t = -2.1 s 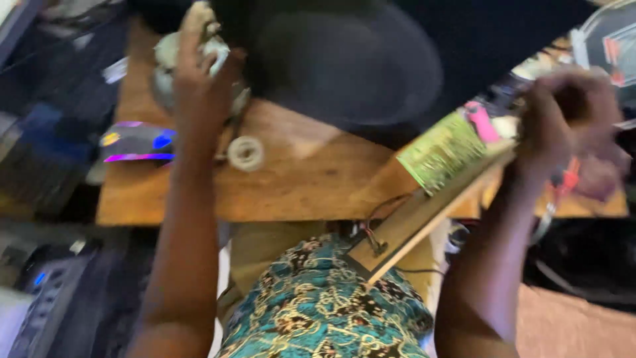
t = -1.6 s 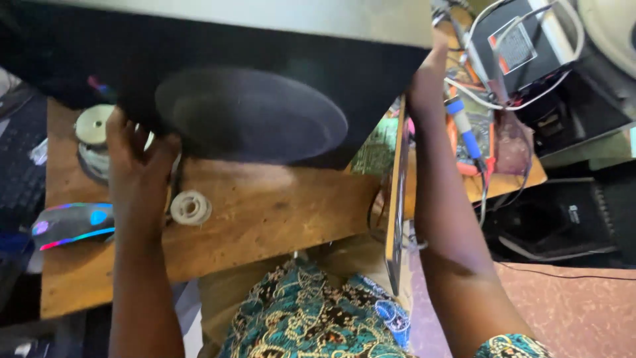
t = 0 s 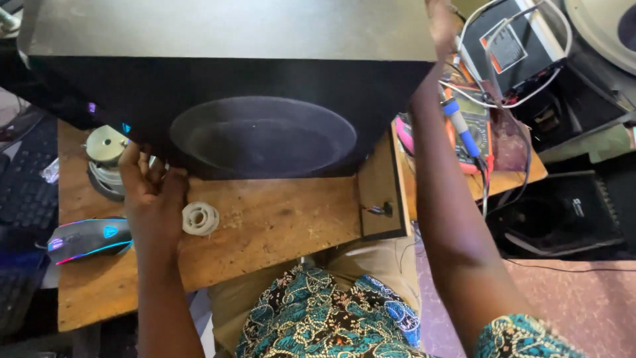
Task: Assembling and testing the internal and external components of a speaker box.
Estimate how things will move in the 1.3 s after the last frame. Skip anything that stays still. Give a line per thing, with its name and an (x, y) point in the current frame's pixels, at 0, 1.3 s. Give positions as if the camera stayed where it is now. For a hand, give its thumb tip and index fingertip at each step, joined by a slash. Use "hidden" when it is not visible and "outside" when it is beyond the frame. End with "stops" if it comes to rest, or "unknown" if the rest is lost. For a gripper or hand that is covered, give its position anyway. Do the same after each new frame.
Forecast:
black speaker box: (248, 85) (263, 120)
wooden panel with green circuit board: (384, 179) (372, 164)
left hand: (178, 173)/(144, 137) (185, 219)/(189, 211)

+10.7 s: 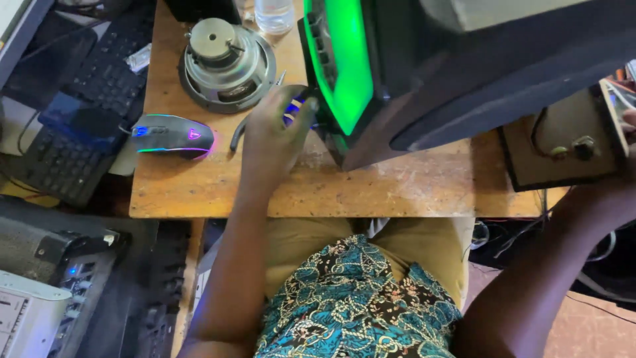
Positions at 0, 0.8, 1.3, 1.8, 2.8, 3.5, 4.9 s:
black speaker box: (467, 65) (412, 45) (259, 48) (247, 69) stops
wooden panel with green circuit board: (561, 137) (496, 128) (468, 121) (441, 167) (411, 207) (391, 207) (388, 208)
left hand: (309, 100)/(307, 93) (342, 117)/(321, 79) (75, 76)/(101, 95) unknown
right hand: (629, 137)/(618, 122) (513, 128)/(507, 119) (499, 166)/(502, 156) (472, 242)/(472, 210) (474, 174)/(486, 145) (470, 204)/(474, 178) (468, 204)/(466, 176)

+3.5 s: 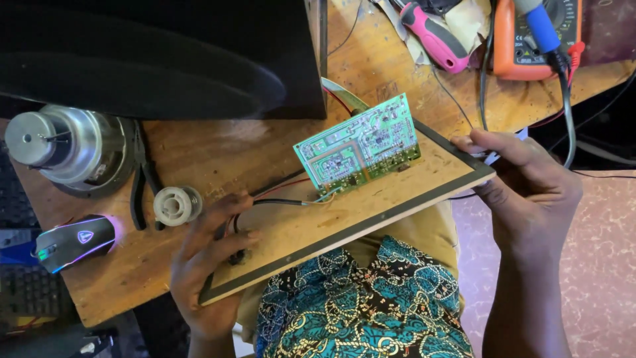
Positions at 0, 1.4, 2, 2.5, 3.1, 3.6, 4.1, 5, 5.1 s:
wooden panel with green circuit board: (348, 207) (349, 205) (353, 206) (356, 204) (356, 206) (354, 206) (353, 207) (332, 218) (332, 218)
left hand: (251, 268)/(257, 236) (256, 264)/(263, 234) (250, 261)/(265, 240) (257, 261)/(266, 237) (245, 270)/(263, 251) stops
right hand: (473, 176)/(483, 133) (473, 174)/(476, 128) (474, 177)/(475, 133) (474, 177)/(472, 136) (472, 178)/(467, 144) (471, 179)/(466, 141) (490, 160)/(466, 139) (397, 137)/(398, 125) (397, 137)/(397, 126)

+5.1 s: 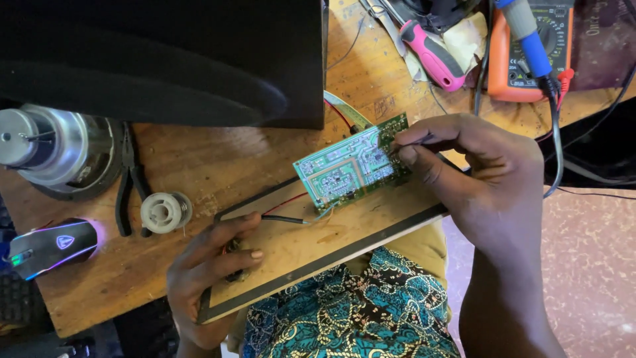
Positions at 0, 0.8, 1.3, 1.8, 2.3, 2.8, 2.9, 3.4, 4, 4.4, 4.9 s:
left hand: (247, 285)/(260, 256) (247, 282)/(261, 254) (250, 282)/(260, 255) (250, 278)/(261, 252) (246, 273)/(260, 251) (244, 270)/(261, 249) (241, 269)/(261, 249) (249, 269)/(262, 250) (250, 271)/(261, 250) (243, 267)/(260, 252) (251, 273)/(259, 250)
right hand: (402, 151)/(403, 139) (397, 147)/(394, 142) (400, 148)/(397, 149) (400, 149)/(395, 150) (410, 166)/(397, 161) (410, 154)/(402, 148) (408, 155)/(402, 149) (404, 155)/(401, 150) (407, 152)/(404, 147) stops

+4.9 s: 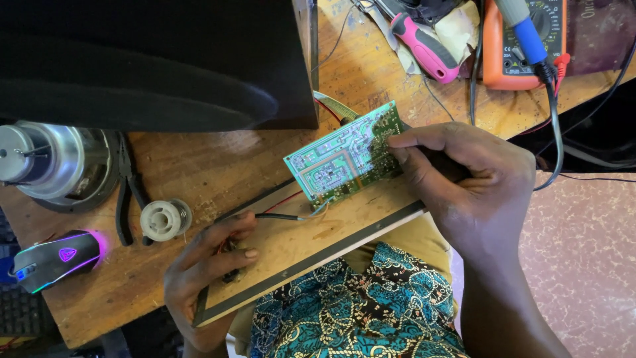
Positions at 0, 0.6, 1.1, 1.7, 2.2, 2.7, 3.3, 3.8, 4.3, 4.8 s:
right hand: (400, 145)/(394, 140) (396, 144)/(393, 136) (397, 143)/(391, 138) (398, 143)/(394, 138) (417, 145)/(414, 143) (404, 154)/(400, 146) (404, 148)/(400, 145) (408, 142)/(405, 144) (412, 143)/(406, 144) (402, 152)/(398, 146)

